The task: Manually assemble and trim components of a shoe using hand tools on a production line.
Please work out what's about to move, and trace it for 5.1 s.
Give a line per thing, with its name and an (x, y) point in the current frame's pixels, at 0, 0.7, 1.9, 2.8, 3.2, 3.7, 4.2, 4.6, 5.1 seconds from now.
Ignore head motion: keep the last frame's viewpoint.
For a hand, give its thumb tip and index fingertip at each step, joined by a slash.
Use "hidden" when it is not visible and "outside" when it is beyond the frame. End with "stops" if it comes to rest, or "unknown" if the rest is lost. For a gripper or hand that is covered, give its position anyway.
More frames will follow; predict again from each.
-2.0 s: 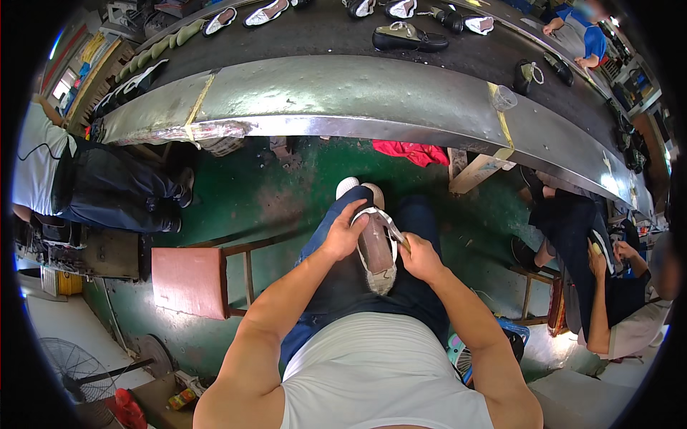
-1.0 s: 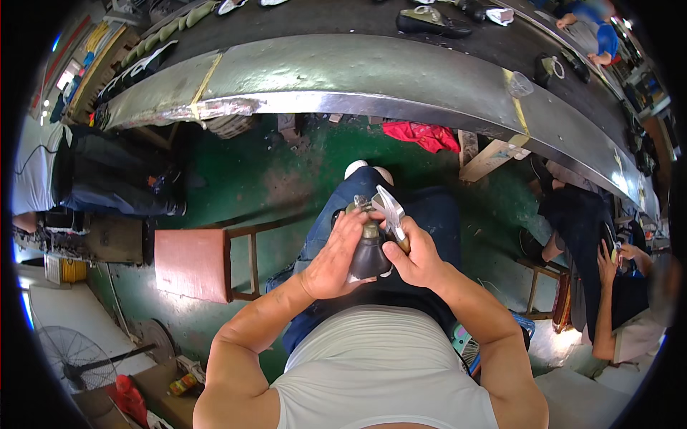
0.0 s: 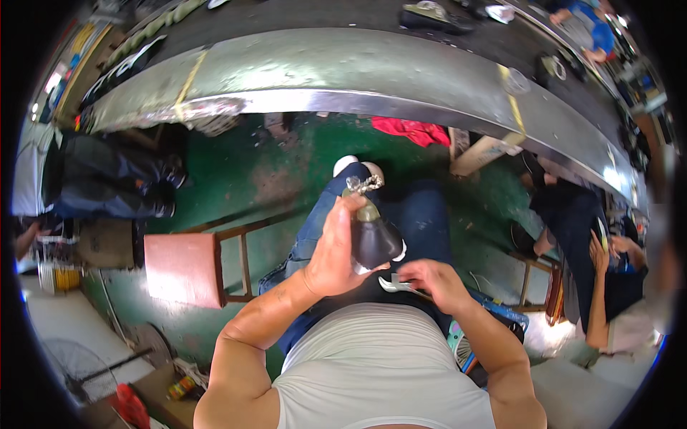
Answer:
black loafer on a green last with white lining: (372, 234) (402, 258) (404, 214) (405, 244) (403, 247) (410, 240) (408, 241) (411, 239) (405, 244)
metal lasting pliers with yellowish handles: (405, 286) (415, 295) (415, 295) (432, 280) (418, 271) (429, 259) (445, 249) (432, 247) (420, 264)
left hand: (379, 259)/(350, 196) (391, 221)/(409, 231) (396, 239)/(394, 192) (383, 269)/(392, 229) (381, 246)/(385, 235) (388, 241)/(385, 226) (400, 255)/(412, 233) (398, 270)/(411, 244) (386, 278)/(384, 234)
right hand: (419, 266)/(404, 269) (418, 236)/(407, 255) (414, 279)/(426, 255) (438, 300)/(434, 287) (432, 282)/(433, 268) (434, 271)/(439, 256) (441, 269)/(442, 262) (432, 257)/(437, 257) (424, 276)/(428, 275)

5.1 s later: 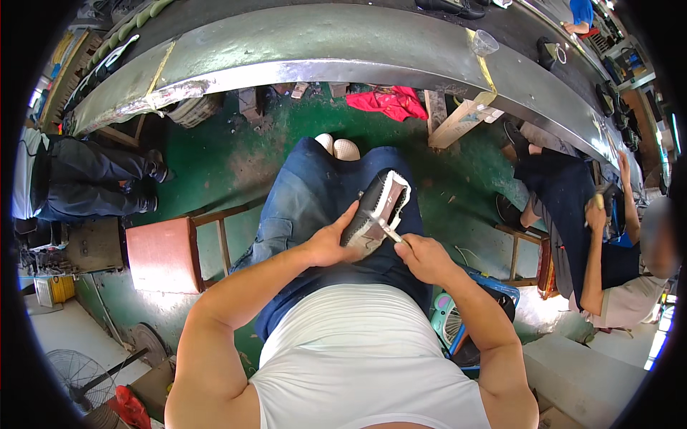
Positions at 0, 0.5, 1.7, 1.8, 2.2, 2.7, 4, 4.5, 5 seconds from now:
black loafer on a green last with white lining: (377, 213) (374, 190) (368, 215) (371, 214) (378, 213) (378, 215) (347, 186) outside outside
metal lasting pliers with yellowish handles: (390, 232) (437, 224) (386, 224) (389, 227) (397, 226) (401, 199) (427, 87) (398, 2) (388, 0)
left hand: (359, 251)/(354, 205) (380, 196)/(369, 150) (354, 205)/(358, 196) (364, 209)/(360, 193) (373, 214)/(375, 186) (374, 220)/(384, 196) (339, 167)/(355, 171) (258, 8)/(271, 9) outside
right hand: (397, 246)/(403, 245) (432, 242)/(427, 243) (393, 246)/(400, 240) (394, 248)/(399, 241) (397, 246)/(394, 247) (404, 204)/(406, 221) (430, 110)/(441, 93) (401, 14)/(413, 11) (395, 13)/(406, 12)

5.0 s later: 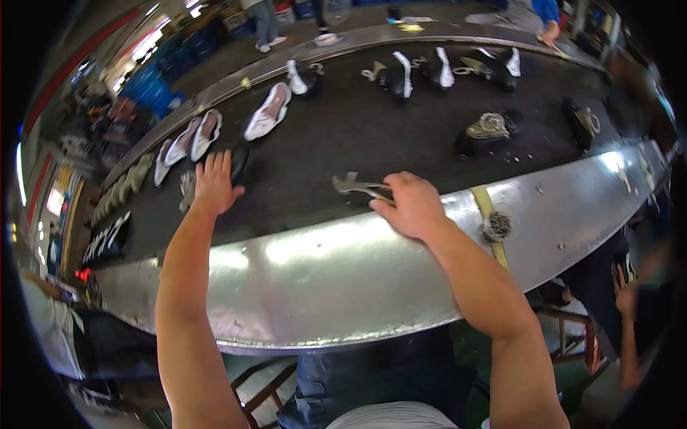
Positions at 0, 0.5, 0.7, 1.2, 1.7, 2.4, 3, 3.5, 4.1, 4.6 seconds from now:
black loafer on a green last with white lining: (229, 169) (237, 177) (240, 179) (248, 186) stops
metal lasting pliers with yellowish handles: (365, 188) (363, 188) (355, 188) (362, 198) (364, 204) (359, 187) (456, 365) (428, 421) outside (407, 399)
black loafer on a green last with white lining: (303, 78) (303, 78) (303, 78) (310, 77) (319, 68) (243, 276) (398, 404) (380, 405) (371, 412) (382, 401)
left hand: (242, 184)/(230, 153) (321, 123)/(314, 106) (370, 109)/(373, 88) (332, 93)/(305, 83) (330, 85)/(308, 78) (237, 321)/(251, 295) (406, 414)/(390, 395) (373, 406)/(368, 379) (364, 419)/(361, 389) (374, 396)/(374, 377)
right hand: (379, 202)/(393, 188) (373, 202)/(387, 190) (367, 204)/(380, 191) (377, 217)/(391, 202) (380, 222)/(393, 201) (378, 205)/(388, 186) (457, 382)/(464, 367) outside/(431, 428) outside (409, 414)/(412, 408)

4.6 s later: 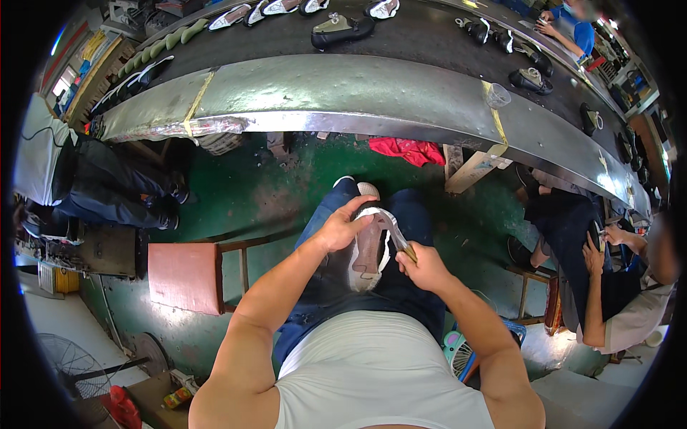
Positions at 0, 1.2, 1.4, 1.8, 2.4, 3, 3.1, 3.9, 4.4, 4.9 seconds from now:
metal lasting pliers with yellowish handles: (398, 237) (375, 233) (371, 223) (368, 236) (389, 219) (435, 233) (443, 238) (413, 262) (415, 253) (408, 255)
black loafer on a green last with white lining: (368, 247) (346, 260) (341, 255) (348, 245) (356, 242) (396, 244) (391, 248) (399, 254) (393, 256) (391, 254)
left hand: (371, 217)/(375, 199) (348, 282)/(347, 229) (342, 275)/(337, 222) (336, 268)/(343, 217) (344, 251)/(348, 212) (384, 253)/(377, 222) (385, 261)/(372, 225) (382, 250)/(379, 252) (376, 232)/(387, 238) (377, 237)/(379, 237)
right hand: (397, 255)/(399, 254) (363, 258)/(361, 239) (357, 248)/(357, 232) (355, 277)/(364, 226) (377, 238)/(371, 233) (414, 255)/(419, 242) (428, 262)/(428, 250) (414, 282)/(413, 281) (426, 273)/(434, 273) (417, 271)/(424, 273)

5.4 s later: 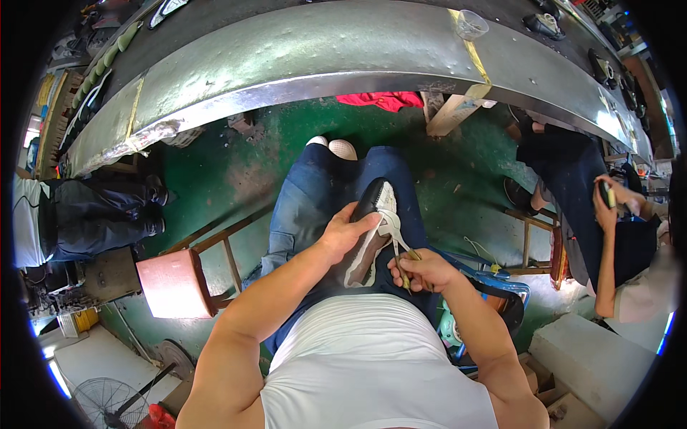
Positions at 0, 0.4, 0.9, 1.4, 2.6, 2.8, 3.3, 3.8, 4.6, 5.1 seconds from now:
metal lasting pliers with yellowish handles: (398, 242) (427, 231) (407, 226) (409, 231) (406, 212) (404, 218) (400, 258) (407, 263) (403, 240) (402, 219)
left hand: (377, 213)/(371, 205) (380, 213)/(369, 207) (375, 216)/(379, 211) (377, 215)/(381, 213) (392, 221)/(380, 215) (388, 221)/(375, 215) (391, 221)/(384, 216) (385, 243)/(373, 208) (371, 266)/(349, 217) (370, 274)/(349, 216)
right hand: (399, 260)/(391, 263) (431, 255)/(425, 255) (418, 241)/(412, 245) (429, 249)/(415, 255) (420, 229)/(425, 238) (415, 233)/(425, 237) (414, 277)/(417, 257) (419, 280)/(427, 274) (412, 258)/(422, 256) (409, 238)/(415, 246)

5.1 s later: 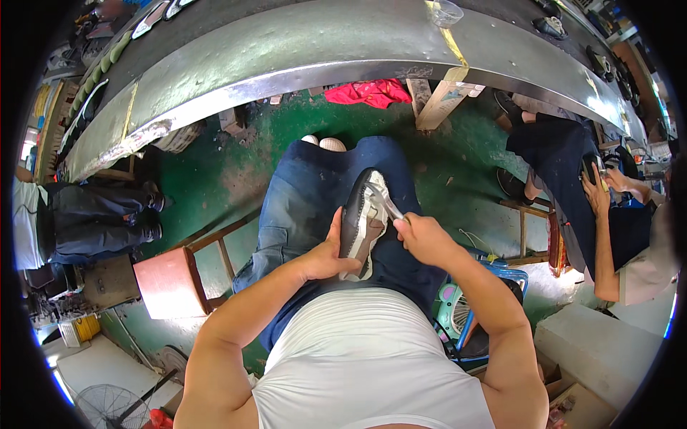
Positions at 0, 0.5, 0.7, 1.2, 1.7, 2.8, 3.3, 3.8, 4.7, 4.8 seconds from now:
metal lasting pliers with yellowish handles: (389, 206) (424, 218) (420, 212) (381, 232) (379, 236) (367, 234) (374, 227) (384, 194) (356, 231) (356, 236)
black loafer on a green last with white lining: (364, 224) (345, 224) (361, 233) (352, 228) (344, 230) (353, 226) (357, 218) (351, 221) stops
left hand: (359, 263)/(337, 207) (280, 181)/(335, 177) (364, 237)/(353, 204) (349, 215)/(341, 210) (333, 210)/(328, 219) (317, 214)/(340, 219) (333, 214)/(337, 207) (351, 228)/(359, 202) (340, 247)/(332, 212) (339, 252)/(332, 213)
right hand: (396, 224)/(403, 233) (431, 216)/(415, 231) (427, 213)/(412, 228) (391, 256)/(397, 247) (389, 257)/(397, 248) (391, 249)/(395, 240) (389, 248)/(386, 224) (388, 221)/(393, 215) (366, 245)/(377, 241) (366, 250)/(377, 246)

